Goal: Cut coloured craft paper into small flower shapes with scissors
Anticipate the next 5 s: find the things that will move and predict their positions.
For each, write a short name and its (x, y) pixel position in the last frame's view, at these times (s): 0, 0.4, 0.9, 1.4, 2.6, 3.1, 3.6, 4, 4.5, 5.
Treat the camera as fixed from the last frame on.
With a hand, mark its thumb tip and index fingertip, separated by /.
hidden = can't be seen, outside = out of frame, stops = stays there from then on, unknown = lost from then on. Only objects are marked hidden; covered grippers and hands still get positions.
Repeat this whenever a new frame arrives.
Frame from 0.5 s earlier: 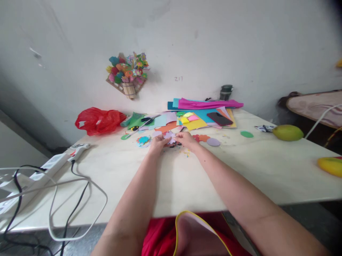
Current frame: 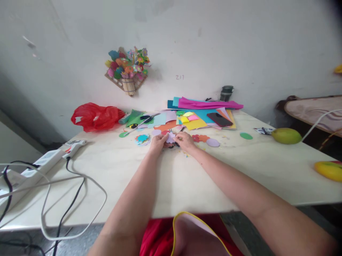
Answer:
lilac paper flower: (171, 137) (172, 136) (171, 137) (171, 137) (171, 138) (171, 135) (172, 136) (175, 134) (185, 129) (187, 133)
blue paper flower: hidden hidden hidden hidden hidden (172, 140) (174, 141) (167, 134) (164, 131) (165, 132)
left hand: (171, 133)/(169, 139) (172, 134)/(167, 140) (171, 135)/(167, 140) (170, 135)/(167, 139) (171, 135)/(171, 140) (176, 143)/(173, 139) (172, 141)/(172, 142) (170, 136)/(167, 140) (166, 131)/(164, 135) (168, 132)/(165, 136)
right hand: (174, 138)/(175, 142) (175, 137)/(176, 141) (176, 138)/(175, 140) (175, 139)/(173, 140) (175, 141)/(170, 135) (173, 138)/(173, 137) unknown

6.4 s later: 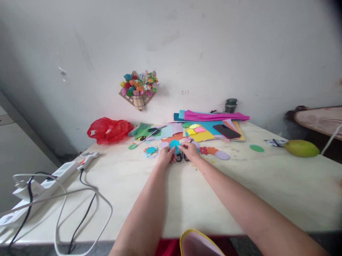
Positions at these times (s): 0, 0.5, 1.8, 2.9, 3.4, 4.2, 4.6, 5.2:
blue paper flower: (174, 144) (176, 146) (168, 142) (166, 140) (164, 140) (181, 149) (178, 147) (174, 142)
black-handled scissors: (182, 156) (182, 156) (181, 154) (182, 153) (188, 148) (186, 142) (184, 141) (188, 140)
left hand: (178, 146)/(174, 152) (180, 147)/(176, 152) (170, 142)/(167, 146) (168, 143)/(167, 144) (167, 142)/(165, 145) (181, 151)/(179, 153) (178, 145)/(175, 150) (177, 144)/(173, 147)
right hand: (178, 146)/(180, 149) (178, 145)/(183, 149) (182, 152)/(185, 149) (186, 159)/(185, 155) (191, 150)/(190, 147) (183, 146)/(181, 140) (183, 145)/(181, 139) (183, 144)/(185, 139)

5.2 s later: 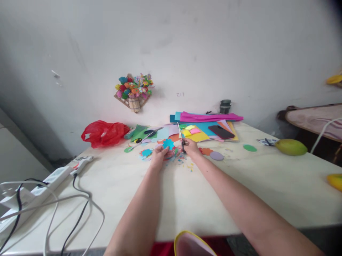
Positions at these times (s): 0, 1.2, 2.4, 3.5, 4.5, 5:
black-handled scissors: (182, 142) (179, 145) (183, 152) stops
right hand: (178, 145)/(180, 140) (173, 149)/(176, 144) (175, 154)/(181, 156) (174, 152)/(179, 156) stops

